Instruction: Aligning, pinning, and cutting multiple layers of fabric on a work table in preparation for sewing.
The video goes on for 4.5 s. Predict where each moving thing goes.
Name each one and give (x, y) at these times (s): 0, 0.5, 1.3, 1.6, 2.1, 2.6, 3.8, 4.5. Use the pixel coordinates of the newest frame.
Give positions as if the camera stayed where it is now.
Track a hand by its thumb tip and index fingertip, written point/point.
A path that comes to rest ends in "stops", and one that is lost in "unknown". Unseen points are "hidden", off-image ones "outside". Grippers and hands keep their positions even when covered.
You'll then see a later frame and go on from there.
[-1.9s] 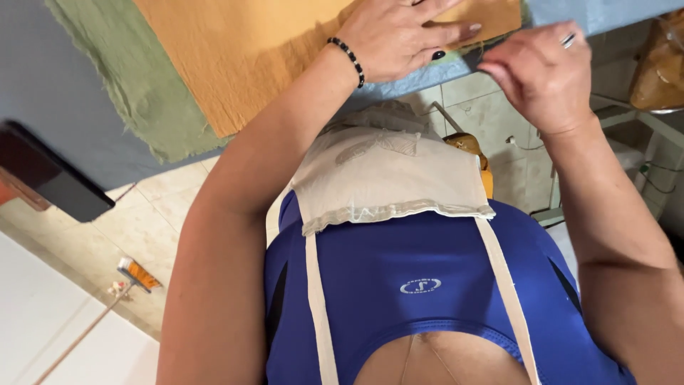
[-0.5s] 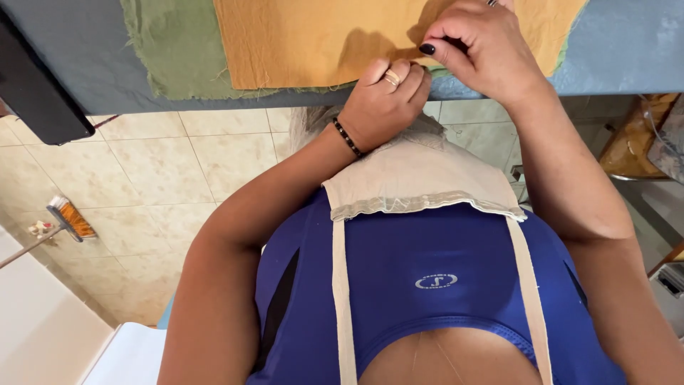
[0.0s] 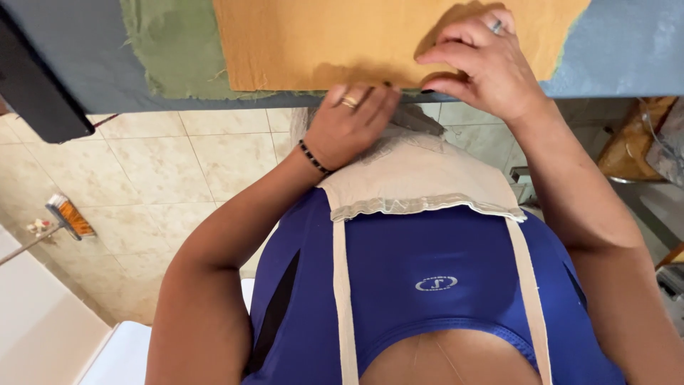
orange fabric panel: (374, 37) (432, 20) (401, 1) outside outside outside outside outside
green fabric: (180, 48) (176, 60) (171, 16) outside outside outside outside outside
left hand: (381, 101)/(397, 88) (335, 107)/(344, 97) (249, 108)/(249, 85) (247, 75)/(248, 57) (241, 57)/(226, 8) outside outside outside
right hand: (424, 89)/(423, 62) (336, 63)/(322, 63) (409, 100)/(400, 63) (612, 84)/(631, 62) (571, 44)/(589, 34) outside outside outside

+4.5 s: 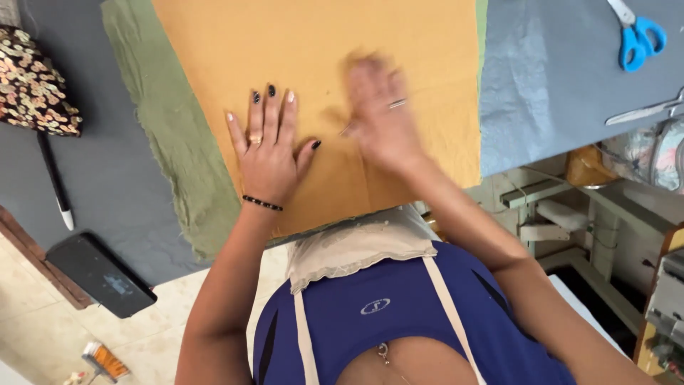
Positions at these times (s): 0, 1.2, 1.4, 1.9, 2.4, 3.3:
orange fabric panel: (331, 91) (344, 157) (350, 163) (356, 168) (356, 147) (330, 132)
green fabric: (176, 128) (176, 128) (176, 128) (176, 128) (208, 198) (190, 199)
left hand: (318, 137)/(291, 95) (308, 219)/(290, 183) (304, 227)/(285, 189) (273, 249)/(257, 226) (249, 262)/(253, 257) (246, 291)/(248, 291)
right hand: (349, 127)/(354, 69) (396, 166)/(413, 127) (395, 162)/(421, 116) (457, 150)/(483, 123) (468, 174)/(480, 162) (674, 132)/(672, 99)

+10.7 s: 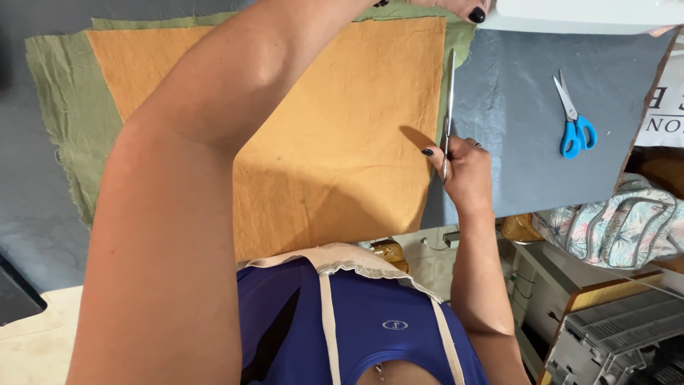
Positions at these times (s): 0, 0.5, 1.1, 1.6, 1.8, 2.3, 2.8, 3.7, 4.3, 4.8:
orange fabric panel: (305, 141) (305, 141) (305, 141) (305, 141) (305, 141) (305, 141) (286, 155) (280, 154) (219, 216) (140, 297)
green fabric: hidden (66, 120) (63, 122) (68, 125) (73, 128) (79, 151) (70, 216) (86, 204) (81, 230) (76, 251)
silver metal scissors: (448, 123) (442, 95) (440, 85) (448, 72) (449, 71) (478, 124) (434, 73) (427, 16) (426, 118) (425, 190)
narrow green fabric strip: hidden (455, 43) (453, 27) (461, 20) (463, 21) (442, 9) (442, 9) hidden hidden hidden
right hand: (425, 149)/(444, 164) (422, 123)/(452, 141) (419, 112)/(451, 132) (426, 94)/(458, 116) (428, 93)/(461, 115) (452, 148)/(455, 144) (414, 84)/(431, 76) (439, 19)/(448, 15) unknown

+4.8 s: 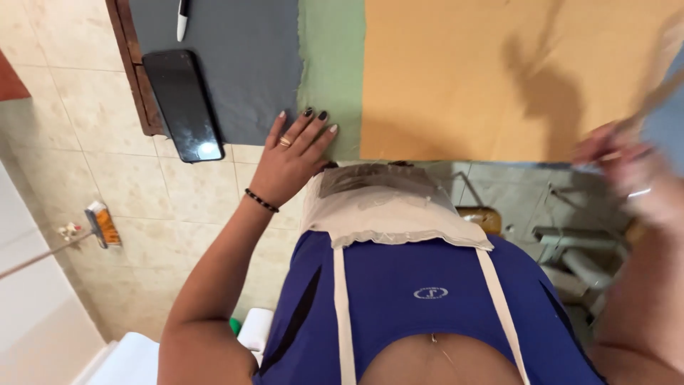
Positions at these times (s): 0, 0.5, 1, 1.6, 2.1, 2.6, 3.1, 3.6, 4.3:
green fabric: (331, 75) (285, 100) (258, 103) (259, 97) (246, 101) (232, 104) (232, 92) (229, 84) (214, 82)
silver metal scissors: (636, 120) (391, 212) (371, 199) (370, 186) (368, 187) (370, 187) (371, 171) (374, 168) (369, 166)
left hand: (328, 158)/(337, 128) (344, 153)/(349, 151) (335, 162)/(339, 160) (338, 164)/(341, 160) (334, 160)/(343, 156) (328, 159)/(343, 153) (333, 163)/(343, 160) (332, 162)/(341, 160) (326, 151)/(331, 146)
right hand: (617, 135)/(587, 131) (377, 240)/(380, 229) (356, 224)/(363, 222) (353, 209)/(359, 214) (352, 207)/(355, 217) (353, 206)/(357, 218) (354, 191)/(356, 201) (358, 189)/(359, 203) (354, 186)/(357, 201)

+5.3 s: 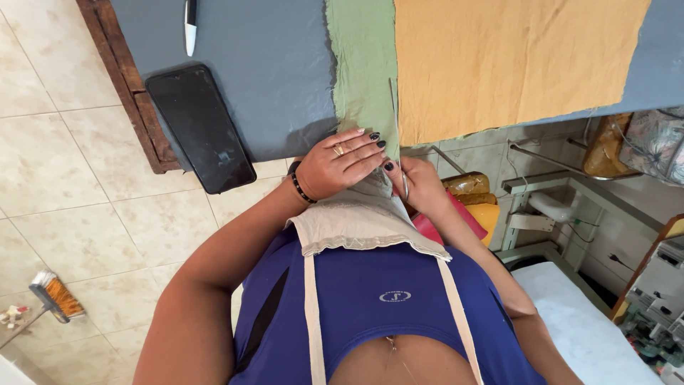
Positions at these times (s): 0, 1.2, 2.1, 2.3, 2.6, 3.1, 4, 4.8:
green fabric: (363, 66) (364, 43) (368, 27) (368, 19) (370, 14) (369, 12) outside (370, 2)
silver metal scissors: (399, 139) (397, 103) (394, 85) (394, 63) (396, 61) (392, 43) outside outside
left hand: (380, 158)/(383, 155) (380, 168)/(387, 161) (386, 168)/(390, 163) stops
right hand: (385, 163)/(394, 186) (387, 128)/(393, 156) (384, 108)/(397, 135) (384, 84)/(395, 119) (381, 80)/(395, 116) (382, 66)/(394, 106) (376, 17)/(384, 68) outside/(380, 34)

